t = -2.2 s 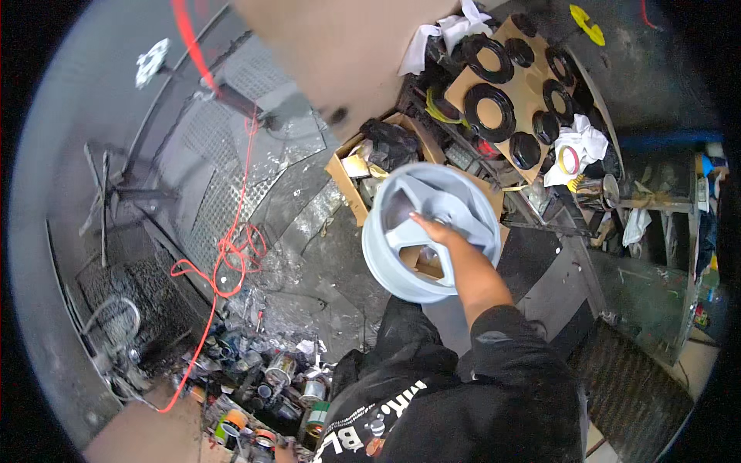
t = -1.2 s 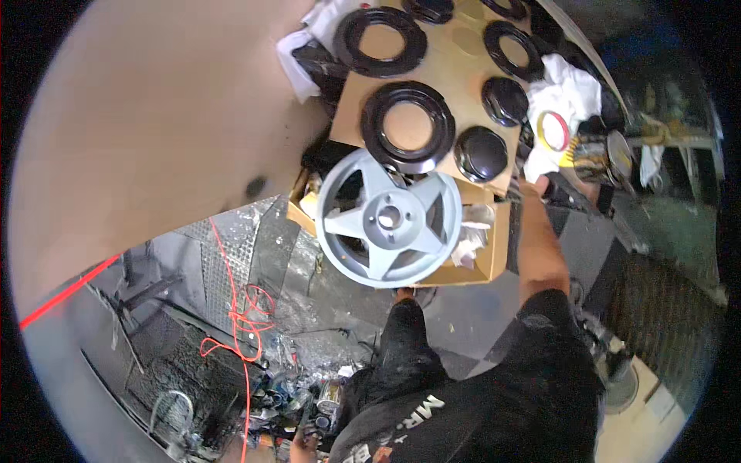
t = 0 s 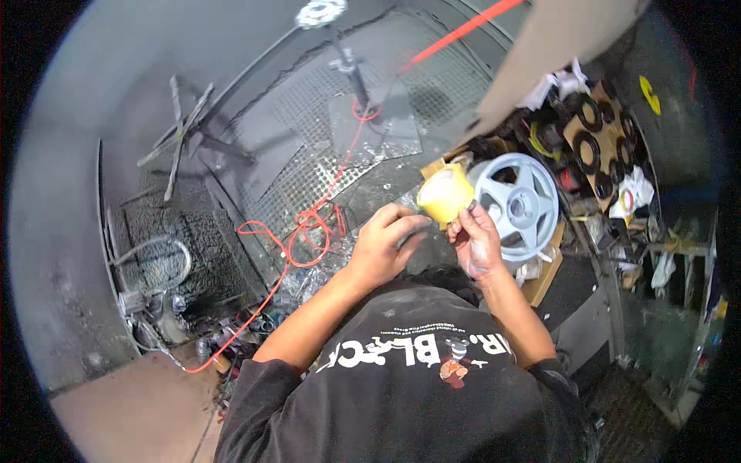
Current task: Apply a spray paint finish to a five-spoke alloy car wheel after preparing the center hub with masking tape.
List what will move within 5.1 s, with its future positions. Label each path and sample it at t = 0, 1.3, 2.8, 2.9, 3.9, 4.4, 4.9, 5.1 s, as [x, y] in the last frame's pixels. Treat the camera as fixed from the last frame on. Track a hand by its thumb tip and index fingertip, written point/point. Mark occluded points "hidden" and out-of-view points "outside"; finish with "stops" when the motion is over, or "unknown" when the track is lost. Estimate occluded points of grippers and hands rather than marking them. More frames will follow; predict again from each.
yellow masking tape roll: [446, 194] [337, 98] [319, 58] [319, 59] [316, 75] [292, 44] [315, 57] [321, 59]
left hand: [420, 238]/[426, 219] [213, 48]/[213, 52] [310, 15]/[309, 15] [308, 15]/[307, 15] [324, 39]/[307, 9] [302, 40]/[302, 45] [300, 20]/[296, 24] [296, 21]/[293, 24]
right hand: [464, 208]/[460, 208] [325, 101]/[330, 91] [312, 58]/[319, 54] [312, 59]/[319, 55] [309, 89]/[303, 80] [283, 58]/[279, 50] [300, 61]/[309, 59] [308, 61]/[317, 59]

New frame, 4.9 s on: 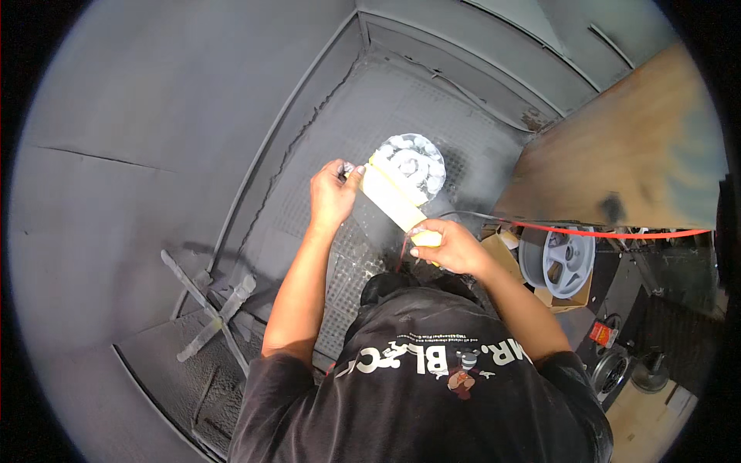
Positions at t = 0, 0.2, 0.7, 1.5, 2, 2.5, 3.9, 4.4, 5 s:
yellow masking tape roll: [427, 241] [428, 235] [422, 236] [468, 240] [442, 258] [440, 244] [451, 241] [434, 262] [427, 245]
left hand: [360, 170]/[353, 175] [353, 172]/[349, 176] [413, 209]/[402, 206] [406, 226]/[392, 207] [417, 226]/[420, 232] [366, 158]/[358, 164] [426, 210]/[389, 175] [360, 182]/[355, 185] [413, 211]/[407, 206]
right hand: [415, 254]/[414, 239] [416, 245]/[416, 231] [416, 234]/[415, 223] [470, 251]/[459, 233] [450, 268]/[432, 255] [431, 259]/[426, 242] [455, 262]/[440, 250] [427, 266]/[422, 251] [422, 245]/[416, 233]

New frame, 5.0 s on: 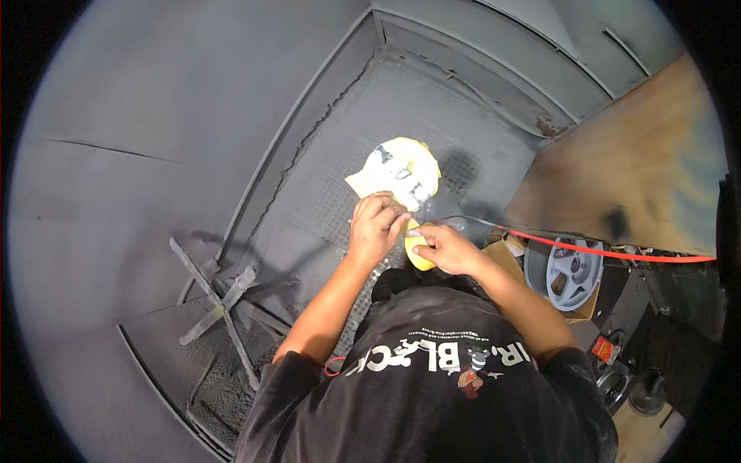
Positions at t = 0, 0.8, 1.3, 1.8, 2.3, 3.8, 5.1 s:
yellow masking tape roll: [419, 250] [458, 255] [455, 258] [441, 239] [428, 240] [419, 258] [404, 242]
left hand: [406, 216]/[399, 210] [376, 191]/[357, 172] [412, 198]/[396, 195] [414, 197]/[405, 188] [426, 196]/[414, 181] [403, 199]/[394, 188] [407, 207]/[403, 182]
right hand: [413, 250]/[410, 237] [476, 271]/[462, 258] [450, 268]/[449, 249] [441, 250]/[439, 229] [435, 243]/[426, 229] [415, 268]/[406, 243] [394, 264]/[391, 249]

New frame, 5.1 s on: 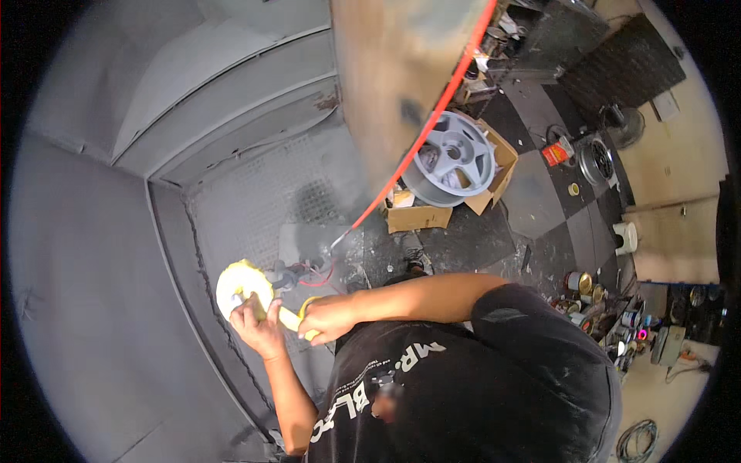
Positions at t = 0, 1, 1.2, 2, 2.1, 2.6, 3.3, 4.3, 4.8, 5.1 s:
five-spoke alloy wheel: [449, 159] [449, 159] [449, 159] [449, 159] [449, 159] [449, 159] [448, 159] [431, 293] [395, 408] [308, 382]
yellow masking tape roll: [309, 319] [481, 231] [485, 247] [496, 157] [496, 122] [490, 79] [490, 79] hidden hidden hidden
left hand: [278, 303]/[254, 296] [399, 328]/[385, 316] [409, 307]/[395, 299] [468, 280]/[456, 276] [471, 282]/[459, 279] [476, 294]/[466, 290] [512, 351]/[504, 353] [396, 352]/[405, 326] outside/[325, 452] outside
right hand: [315, 344]/[304, 337] [490, 220]/[494, 227] [497, 238]/[500, 246] [515, 139]/[511, 143] [513, 111]/[508, 119] [475, 159]/[480, 158] [434, 162]/[443, 164] [463, 225]/[427, 244] [486, 173]/[384, 246] [345, 142]/[298, 185]

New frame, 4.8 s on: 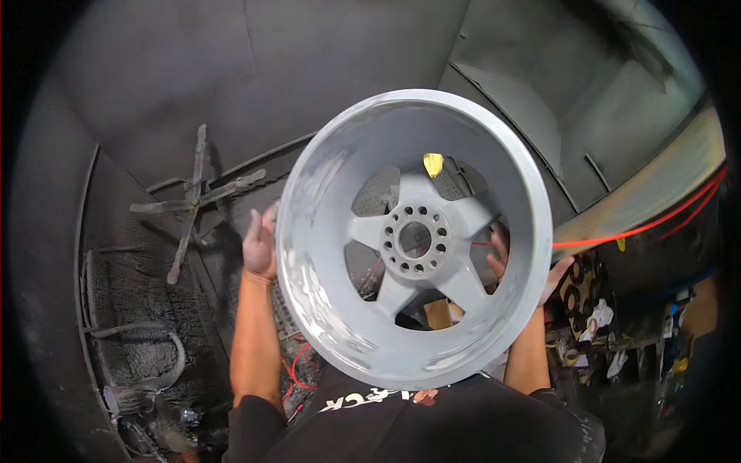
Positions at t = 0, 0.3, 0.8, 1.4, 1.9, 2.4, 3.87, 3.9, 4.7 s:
five-spoke alloy wheel: [415, 238] [428, 180] [432, 154] [429, 161] [431, 150] stops
metal spray gun with paint cup: [125, 407] [125, 407] [125, 407] [125, 407] [125, 407] [125, 407] [166, 405] [173, 399] [519, 269]
red air hose: [298, 370] [298, 370] [298, 370] [298, 370] [298, 370] [298, 370] [309, 373] [312, 371] [376, 347]
left hand: [256, 209]/[296, 198] [274, 135]/[307, 124] [346, 90]/[353, 95] [330, 101]/[338, 107] [361, 333]/[369, 329] [338, 400]/[339, 397] [191, 439]/[187, 444] [202, 437]/[196, 442] [470, 364]/[456, 344]
right hand: [573, 261]/[518, 224] [539, 215]/[508, 193] [500, 188]/[482, 178] [496, 193]/[478, 190] [437, 272]/[421, 282] [384, 341]/[389, 331] [339, 428]/[339, 413] [337, 427]/[335, 411] [480, 285]/[490, 262]

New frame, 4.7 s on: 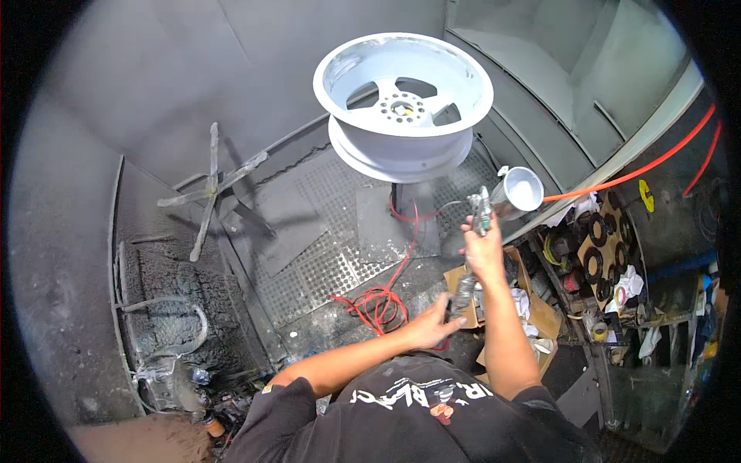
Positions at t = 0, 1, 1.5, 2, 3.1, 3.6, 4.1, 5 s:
metal spray gun with paint cup: [496, 208] [460, 34] [463, 121] [515, 234] [578, 219] [534, 217] [524, 208] [504, 197]
red air hose: [380, 309] [393, 263] [387, 252] [402, 282] [404, 271] [402, 270] [402, 263] [395, 264]
left hand: [461, 321]/[449, 300] [369, 230]/[389, 228] [374, 250]/[388, 265] [373, 304]/[384, 293] [386, 164]/[395, 130] [348, 143]/[354, 118] [353, 155]/[363, 127] [339, 139]/[345, 114]
right hand: [465, 233]/[476, 209] [464, 88]/[472, 74] [465, 229]/[472, 215] [460, 289]/[460, 268] [529, 261]/[539, 250] [483, 275]/[491, 258] [473, 277]/[473, 261] [463, 263]/[472, 244]

